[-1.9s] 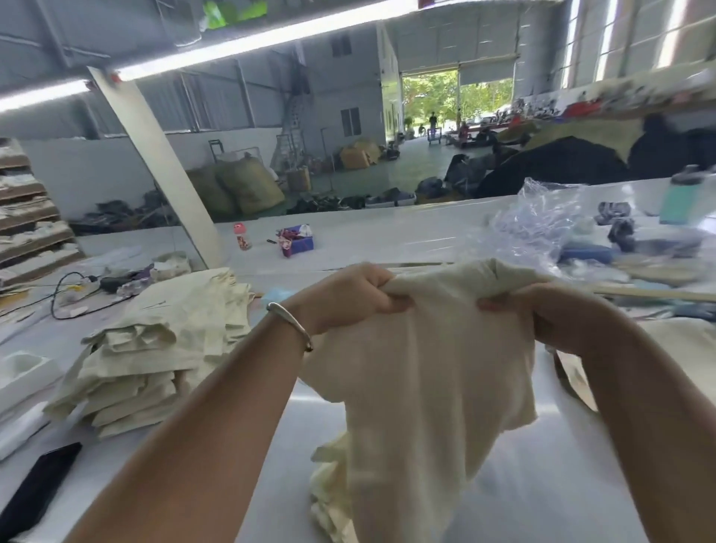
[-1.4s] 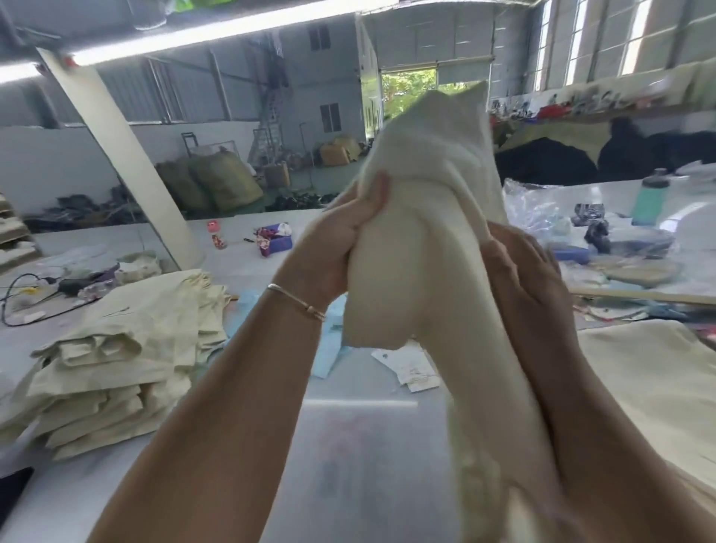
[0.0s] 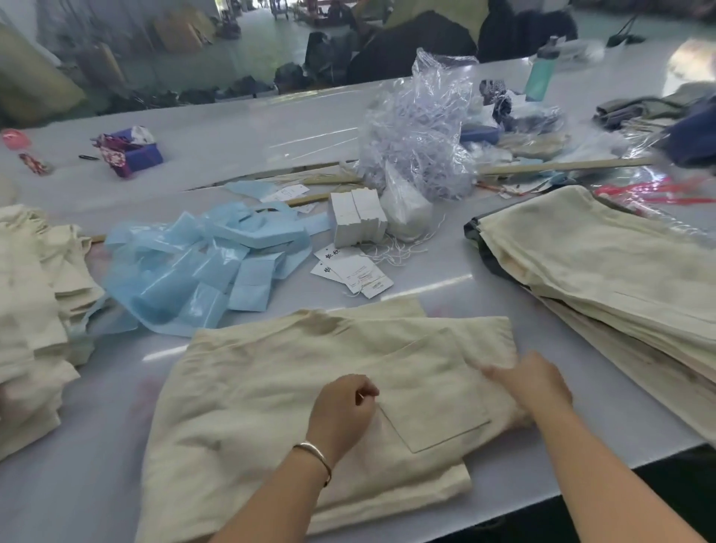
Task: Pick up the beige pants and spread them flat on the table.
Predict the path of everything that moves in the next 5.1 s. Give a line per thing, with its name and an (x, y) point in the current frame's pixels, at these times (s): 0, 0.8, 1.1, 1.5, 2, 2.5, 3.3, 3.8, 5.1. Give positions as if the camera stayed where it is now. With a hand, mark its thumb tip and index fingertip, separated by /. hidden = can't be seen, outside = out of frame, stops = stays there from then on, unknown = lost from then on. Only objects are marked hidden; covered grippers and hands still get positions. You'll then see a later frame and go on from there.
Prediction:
beige pants: (319, 409) (327, 401) (326, 401) (332, 399) (351, 403) (354, 402) (333, 402) stops
blue label backing strip: (168, 280) (168, 280) (168, 280) (168, 280) (168, 280) (168, 280) (168, 280) (168, 280) (184, 282)
left hand: (366, 399)/(377, 396) (440, 349)/(457, 357) (436, 363)/(434, 357) (440, 366)/(439, 363) (457, 330)/(448, 325) (469, 367)/(458, 325) (285, 373)/(290, 362) (161, 308)/(139, 315) (146, 262)/(115, 242)
right hand: (478, 363)/(521, 370) (466, 378)/(480, 359) (470, 373)/(479, 365) (486, 368)/(495, 371) (479, 354)/(466, 354) (472, 352)/(464, 355) (295, 339)/(304, 335) (192, 295)/(213, 282) (171, 255)/(192, 246)

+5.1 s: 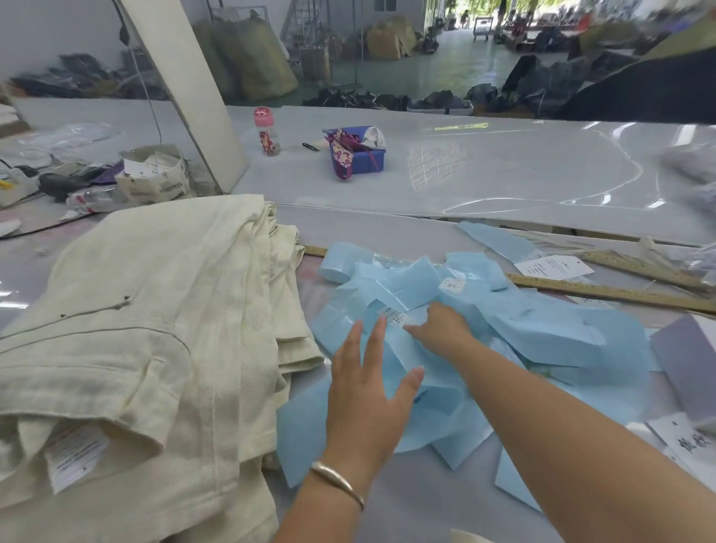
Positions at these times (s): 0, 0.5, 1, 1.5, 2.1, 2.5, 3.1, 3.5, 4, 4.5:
blue label backing strip: (397, 353) (408, 357) (430, 366) (433, 374) (422, 372) (421, 419) stops
printed size sticker: hidden (397, 309) (416, 317) (422, 322) (423, 321) outside outside outside outside outside
left hand: (418, 365)/(381, 311) (363, 357)/(372, 330) (402, 300)/(407, 296) (406, 280)/(416, 298) (387, 290)/(388, 298) (532, 364)/(517, 363) outside outside outside outside
right hand: (407, 323)/(429, 313) (410, 304)/(410, 307) (448, 289)/(469, 277) (418, 305)/(424, 288) (437, 329)/(451, 331) outside outside outside outside outside

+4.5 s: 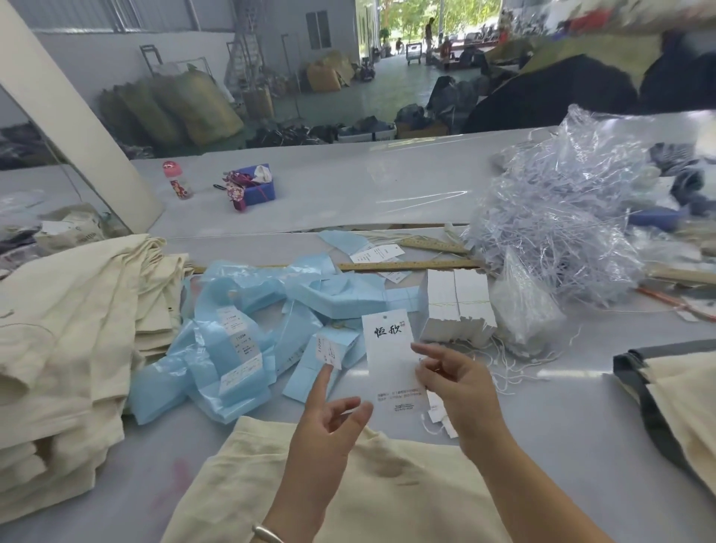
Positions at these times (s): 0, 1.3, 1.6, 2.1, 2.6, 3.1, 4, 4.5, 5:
printed size sticker: (329, 352) (343, 496) (347, 498) (351, 508) (349, 499) (361, 485) (377, 478) (378, 482) (374, 471)
white hang tag: (394, 360) outside outside outside outside outside outside outside (325, 523)
left hand: (371, 400)/(330, 358) outside/(328, 520) outside/(330, 520) outside/(332, 499) (343, 542)/(361, 497) (322, 503)/(310, 463) (361, 509)/(346, 504) (357, 493)/(350, 492) (363, 501)/(355, 480)
right hand: (417, 371)/(412, 346) outside/(353, 447) outside/(357, 445) outside/(363, 461) outside/(359, 454) (343, 534)/(371, 437) (358, 535)/(390, 433) outside/(392, 435) (372, 523)/(375, 426)

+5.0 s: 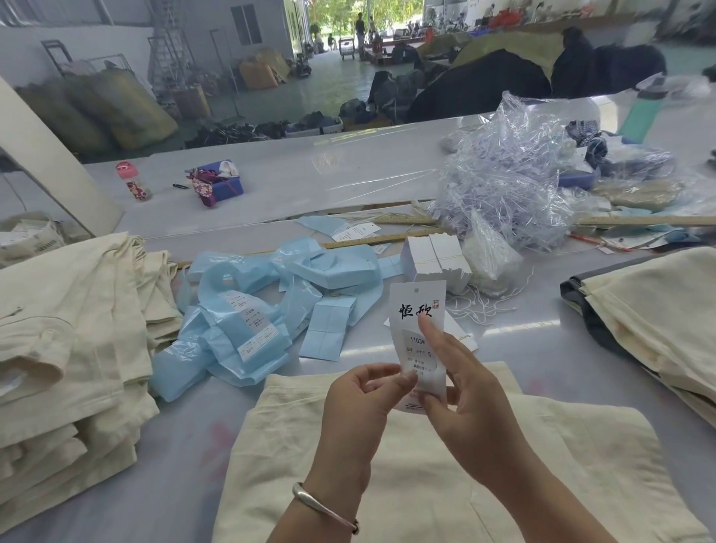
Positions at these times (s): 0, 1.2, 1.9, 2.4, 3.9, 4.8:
printed size sticker: (420, 353) (414, 352) (454, 317) (451, 334) (407, 383) (409, 424)
white hang tag: (418, 347) (411, 336) (453, 323) (447, 338) (406, 384) (407, 416)
white tag string: hidden hidden hidden hidden (433, 353) (451, 326)
left hand: (415, 374)/(403, 367) (413, 373)/(410, 371) (427, 380)/(388, 393) (439, 347)/(440, 358) (383, 349)/(396, 362) (393, 365)/(402, 361)
right hand: (422, 390)/(420, 314) (426, 384)/(416, 313) (455, 359)/(459, 284) (438, 352)/(458, 296) (429, 331)/(436, 326) (445, 330)/(444, 327)

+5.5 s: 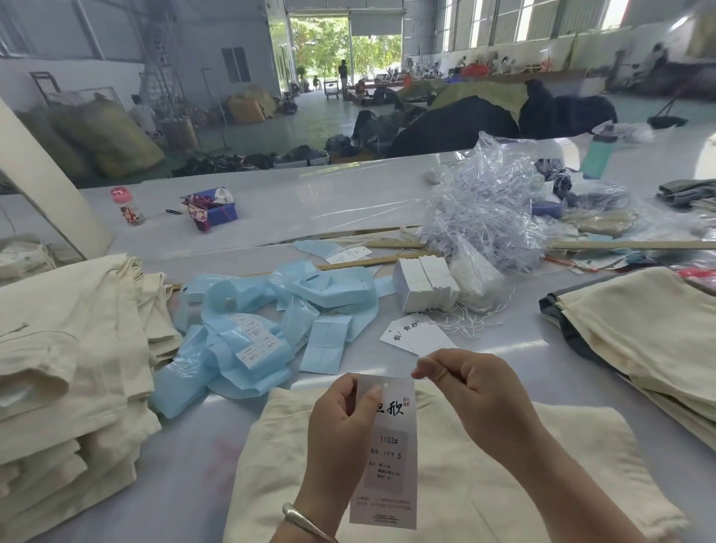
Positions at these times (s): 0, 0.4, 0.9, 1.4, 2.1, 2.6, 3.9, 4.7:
beige pants: (442, 481) (442, 481) (442, 481) (442, 481) (442, 481) (392, 471) (507, 481) (507, 481)
white hang tag: (385, 451) (383, 461) (366, 448) (452, 435) outside outside (664, 451) outside
white tag string: (425, 360) (379, 398) (403, 450) (456, 402) outside (677, 451) (652, 469) (662, 478)
left hand: (378, 385)/(384, 397) (363, 404)/(381, 394) (355, 393)/(382, 403) (454, 393)/(457, 400) (619, 421)/(621, 424) (679, 518)/(661, 513) (643, 451)/(643, 452) (647, 467)/(661, 472)
right hand: (418, 357)/(415, 378) (379, 399)/(387, 420) (383, 409)/(376, 426) (495, 398)/(488, 364) outside (674, 487)/(683, 487) (661, 453)/(647, 432) (654, 474)/(654, 478)

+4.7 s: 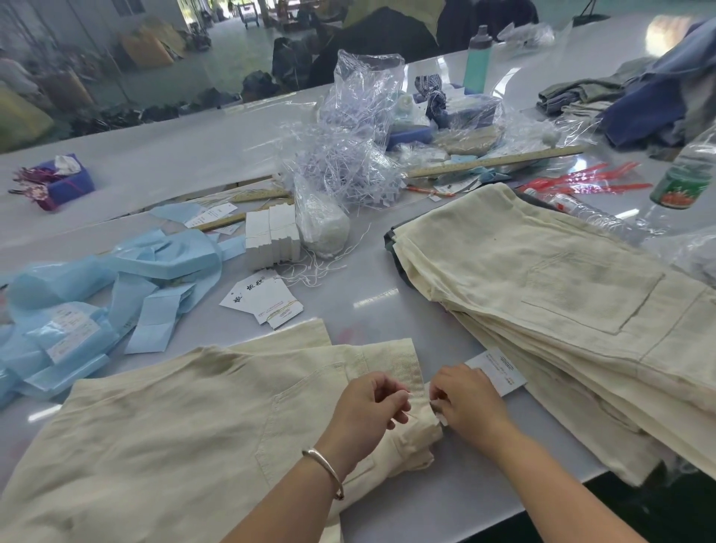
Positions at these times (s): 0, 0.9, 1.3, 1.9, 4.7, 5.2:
white hang tag: (492, 373) (450, 431) (446, 432) (456, 429) hidden hidden
left hand: (402, 393)/(406, 396) (419, 386)/(421, 391) (425, 386)/(425, 394) (432, 387)/(420, 387) unknown
right hand: (429, 393)/(429, 397) (426, 391)/(430, 377) (434, 395)/(436, 381) (433, 391)/(441, 378) unknown

